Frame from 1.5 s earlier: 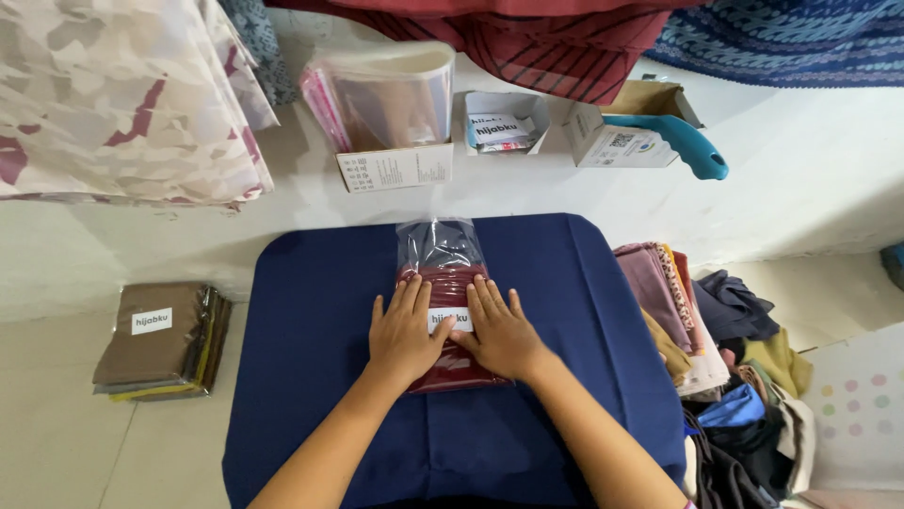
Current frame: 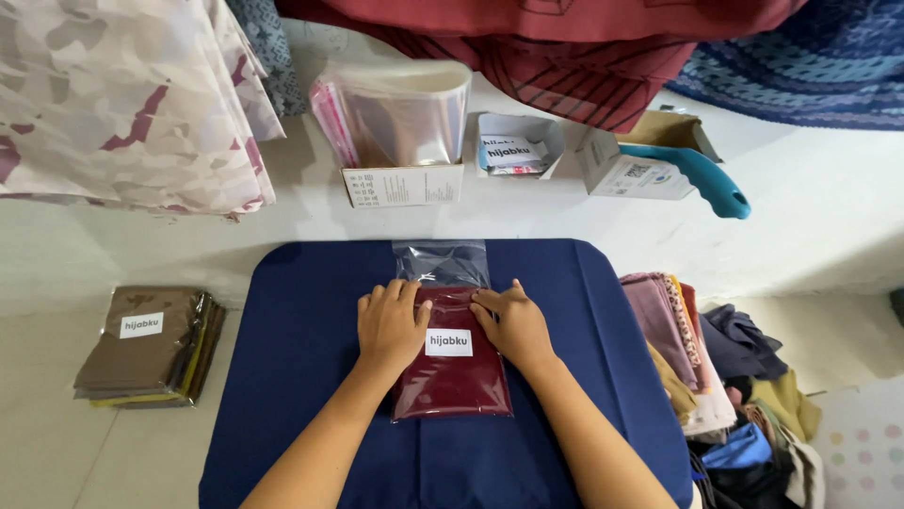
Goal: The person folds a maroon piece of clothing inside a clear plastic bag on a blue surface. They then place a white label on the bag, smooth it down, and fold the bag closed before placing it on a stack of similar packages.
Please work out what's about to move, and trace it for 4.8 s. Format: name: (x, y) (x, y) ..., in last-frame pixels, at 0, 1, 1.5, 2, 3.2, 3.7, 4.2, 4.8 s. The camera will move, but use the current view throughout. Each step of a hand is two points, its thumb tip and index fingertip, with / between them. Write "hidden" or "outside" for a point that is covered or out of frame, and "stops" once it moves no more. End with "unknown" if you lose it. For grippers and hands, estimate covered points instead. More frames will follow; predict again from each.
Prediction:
maroon cloth in a clear labeled plastic bag: (449, 344) (449, 350) (450, 349) (451, 347) (468, 318) (470, 330) stops
left hand: (428, 305)/(419, 293) (425, 307)/(413, 288) (425, 309)/(415, 287) (423, 296)/(395, 259) (429, 346)/(435, 343) (424, 398)/(428, 398) (439, 423)/(441, 393) (439, 418)/(446, 406)
right hand: (474, 310)/(475, 300) (479, 302)/(479, 295) (479, 303)/(479, 294) (479, 302)/(481, 293) (521, 344)/(506, 337) (521, 407)/(499, 383) (523, 404)/(501, 385) (521, 407)/(503, 389)

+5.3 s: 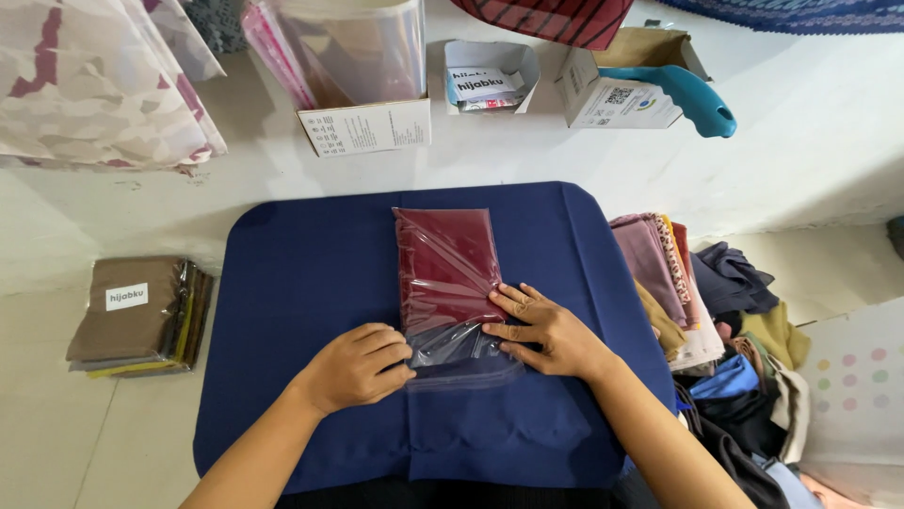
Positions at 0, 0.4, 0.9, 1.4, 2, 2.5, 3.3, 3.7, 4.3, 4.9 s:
left hand: (416, 372)/(401, 371) (407, 354)/(413, 341) (403, 346)/(410, 341) (411, 356)/(411, 345) (413, 326)/(414, 321) (401, 304)/(405, 315) (407, 306)/(402, 315) (404, 296)/(400, 308) (405, 279)/(397, 292) (402, 288)/(391, 299)
right hand: (501, 345)/(483, 330) (500, 345)/(482, 319) (504, 341)/(483, 316) (509, 339)/(482, 315) (515, 330)/(492, 306) (514, 324)/(491, 305) (501, 334)/(483, 317) (499, 305)/(493, 298) (509, 265)/(508, 274) (494, 271)/(504, 277)

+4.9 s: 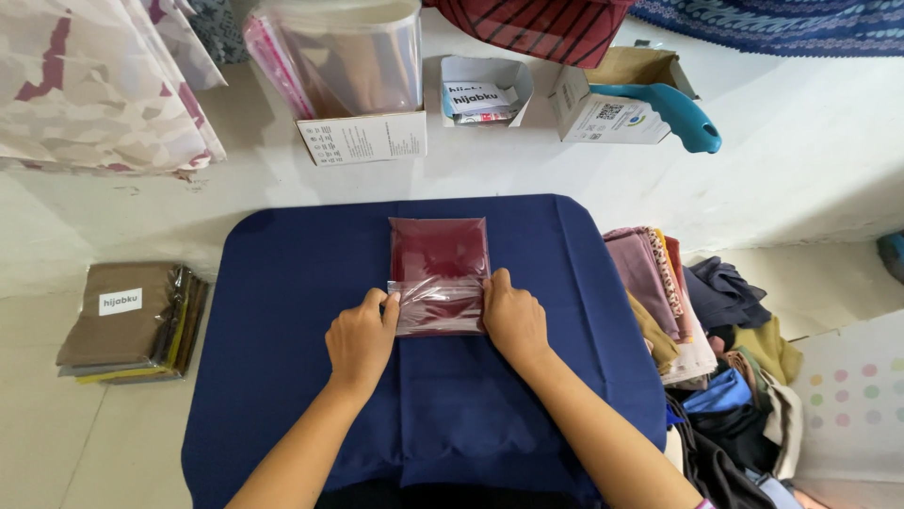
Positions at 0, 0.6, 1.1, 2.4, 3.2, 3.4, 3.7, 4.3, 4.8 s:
left hand: (395, 300)/(384, 310) (463, 262)/(443, 226) (454, 259)/(431, 228) (446, 264)/(431, 230) stops
right hand: (487, 284)/(497, 290) (485, 284)/(496, 291) (488, 274)/(494, 277) (444, 244)/(447, 224) stops

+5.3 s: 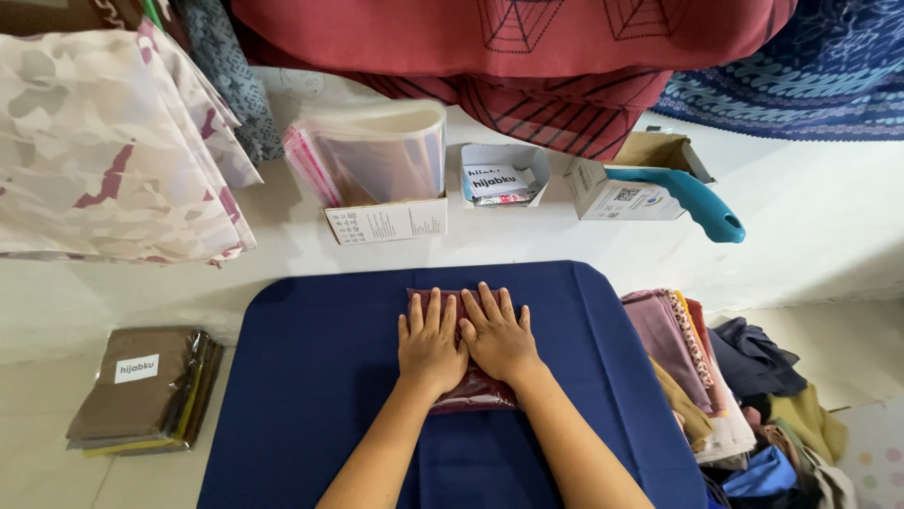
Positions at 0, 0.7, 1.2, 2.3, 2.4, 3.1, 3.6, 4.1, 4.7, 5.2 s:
left hand: (465, 339)/(450, 300) (465, 341)/(452, 299) (462, 342)/(452, 299) (464, 334)/(452, 300) (464, 335)/(452, 300) (442, 318)/(444, 294) (462, 370)/(460, 329) (463, 370)/(458, 338) (447, 365)/(441, 324) (465, 323)/(453, 291)

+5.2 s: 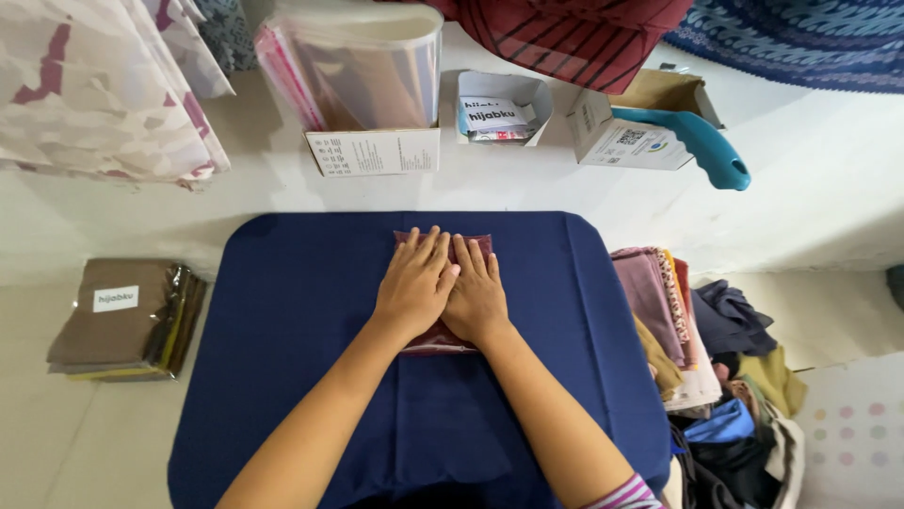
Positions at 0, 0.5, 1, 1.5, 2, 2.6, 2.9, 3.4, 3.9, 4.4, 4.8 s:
left hand: (453, 268)/(443, 235) (447, 269)/(430, 242) (446, 270)/(431, 245) (449, 269)/(432, 243) (446, 271)/(433, 242) (450, 288)/(443, 249) (444, 303)/(428, 262) (440, 303)/(430, 263) (440, 301)/(429, 264) (388, 359)/(409, 319) (400, 342)/(413, 330)
right hand: (434, 283)/(436, 251) (440, 279)/(438, 244) (441, 279)/(438, 247) (450, 273)/(449, 237) (438, 320)/(458, 274) (443, 320)/(456, 276) (447, 316)/(456, 275) (447, 315)/(456, 274) (439, 280)/(449, 246) stops

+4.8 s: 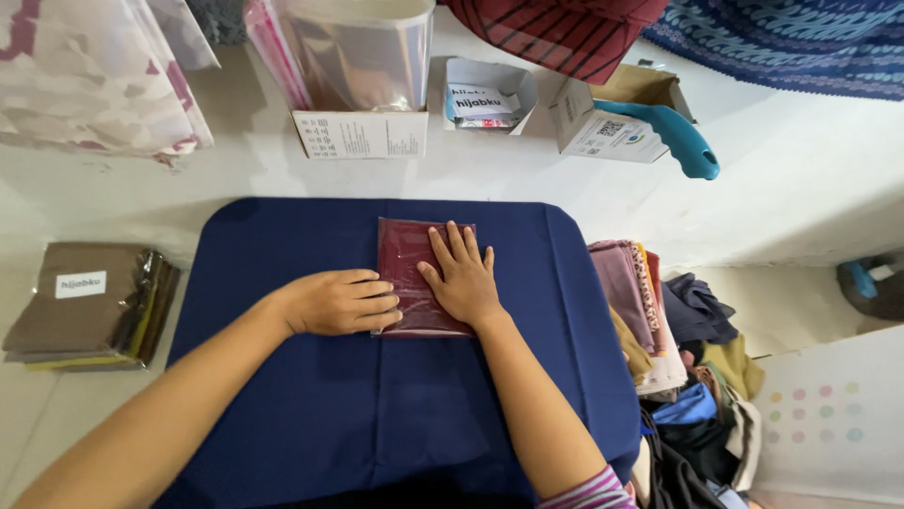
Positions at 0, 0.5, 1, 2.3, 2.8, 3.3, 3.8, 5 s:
maroon cloth in a clear labeled plastic bag: (428, 279) (441, 268) (421, 281) (420, 288) (420, 288) (420, 294) (422, 296) (32, 290)
left hand: (383, 325)/(396, 314) (405, 284)/(416, 274) (376, 217)/(377, 219) (415, 271)/(402, 235) (406, 296)/(397, 259) (393, 265)/(374, 234) (398, 258)/(397, 233) (28, 264)/(30, 259)
right hand: (421, 264)/(431, 231) (465, 227)/(448, 217) (447, 249)/(448, 249) (425, 265)/(431, 231) (417, 302)/(424, 263) (442, 279)/(472, 251) (447, 276)/(476, 230) (321, 289)/(318, 280)

